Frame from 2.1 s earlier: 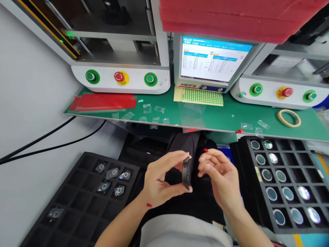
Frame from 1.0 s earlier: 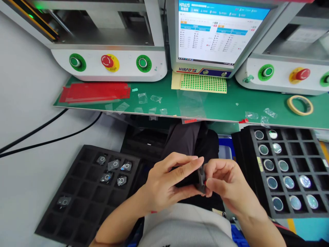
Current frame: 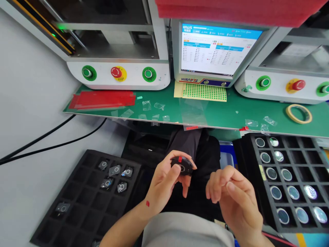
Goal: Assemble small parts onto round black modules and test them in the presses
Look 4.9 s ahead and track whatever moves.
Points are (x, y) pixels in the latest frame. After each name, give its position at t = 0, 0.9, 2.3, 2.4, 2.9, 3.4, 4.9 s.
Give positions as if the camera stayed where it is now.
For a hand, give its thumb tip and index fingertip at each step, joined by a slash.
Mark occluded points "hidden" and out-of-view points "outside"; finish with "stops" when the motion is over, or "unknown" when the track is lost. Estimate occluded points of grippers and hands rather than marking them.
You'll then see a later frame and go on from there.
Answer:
black round watch module: (181, 165) (197, 178) (202, 196) (202, 195) (203, 206) (202, 157) (222, 113)
small red tape piece: (148, 203) (170, 223) (158, 201) (158, 202) hidden hidden hidden
left hand: (181, 163)/(191, 162) (196, 185)/(204, 170) (197, 174)/(209, 196) (197, 173)/(209, 196) (198, 184)/(211, 205) (187, 149)/(202, 156) (175, 150)/(181, 160)
right hand: (228, 181)/(223, 189) (197, 181)/(190, 161) (203, 222)/(213, 176) (204, 223)/(213, 177) (206, 235)/(215, 190) (198, 162)/(215, 145) (181, 174)/(181, 172)

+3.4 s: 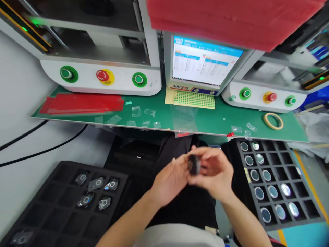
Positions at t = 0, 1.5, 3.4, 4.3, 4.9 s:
black round watch module: (194, 165) (211, 119) stops
silver-rimmed round watch module: outside outside outside (172, 180) (161, 167)
clear protective film piece: hidden hidden hidden (175, 176) (168, 121)
left hand: (180, 158)/(194, 164) (167, 160)/(174, 170) outside (179, 186)/(179, 182) (158, 162)/(166, 166)
right hand: (191, 172)/(206, 154) (174, 185)/(173, 183) (181, 187)/(181, 190) (180, 186)/(181, 184) (169, 117)/(167, 103)

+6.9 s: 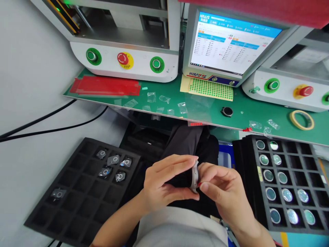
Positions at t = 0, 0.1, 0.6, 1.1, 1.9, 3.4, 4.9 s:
silver-rimmed round watch module: (195, 176) (195, 176) (195, 174) (197, 182) (192, 170) (216, 201) (205, 192)
left hand: (202, 204)/(199, 162) (202, 203)/(200, 162) (200, 197)/(200, 163) (196, 208)/(196, 166) (192, 164)/(197, 169) (201, 178)/(217, 193) (195, 172)/(205, 189)
right hand: (197, 185)/(203, 189) (197, 185)/(202, 189) (196, 184)/(202, 189) (194, 189)/(201, 176) (207, 170)/(209, 168) (198, 222)/(218, 187) unknown

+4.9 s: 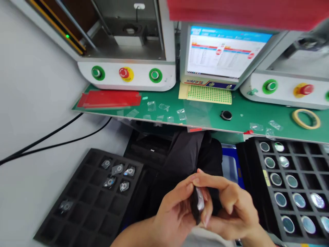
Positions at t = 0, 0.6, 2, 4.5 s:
black round watch module: (226, 115) (226, 115) (230, 160) (217, 109)
silver-rimmed round watch module: (198, 203) (210, 112) (199, 107) (199, 107)
silver-rimmed round watch module: (131, 30) (131, 30) (131, 30) (126, 78)
silver-rimmed round watch module: (310, 43) (310, 43) (310, 43) (307, 79)
left hand: (192, 181)/(202, 199) (200, 123)/(203, 132) (241, 134)/(238, 140) (153, 76)/(149, 66)

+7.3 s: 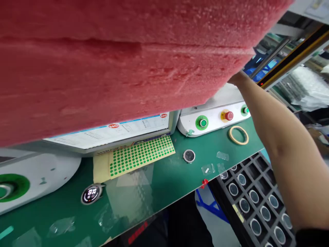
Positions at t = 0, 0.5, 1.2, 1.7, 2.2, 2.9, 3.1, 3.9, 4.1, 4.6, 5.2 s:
silver-rimmed round watch module: (91, 194) (91, 194) (108, 182) (111, 187) outside outside outside outside outside outside outside

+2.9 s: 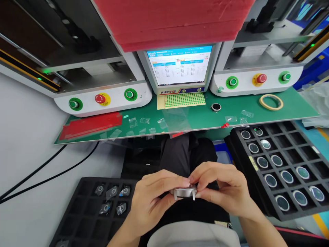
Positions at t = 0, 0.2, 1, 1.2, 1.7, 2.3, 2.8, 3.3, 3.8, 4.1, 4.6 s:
silver-rimmed round watch module: (184, 192) (186, 193) (187, 186) (187, 184) (162, 160) (182, 148) (185, 148) (181, 119) (181, 116) stops
silver-rimmed round watch module: (216, 107) (216, 107) (216, 107) (216, 107) (216, 107) (216, 107) (216, 107) (215, 107) (206, 136) (201, 154) (197, 172)
small red tape piece: hidden hidden (201, 184) (201, 182) (188, 187) (179, 187) (173, 187) (178, 135) (171, 151) (169, 181) hidden
left hand: (181, 192)/(190, 183) (182, 193)/(190, 183) (183, 190)/(190, 178) (183, 187)/(190, 176) (165, 162)/(168, 154) (176, 152)/(182, 143) (186, 148)/(184, 143) (184, 119)/(181, 115) (199, 125)/(204, 134) (200, 150)/(198, 146) (184, 174)/(191, 170)
right hand: (193, 197)/(196, 196) (195, 198)/(198, 197) (200, 187)/(202, 178) (199, 186)/(199, 184) (193, 185)/(189, 189) (169, 204)/(176, 192) (185, 180)/(190, 174) (211, 104)/(215, 101) (212, 139)/(212, 122) (204, 166)/(209, 140) (207, 172)/(207, 171)

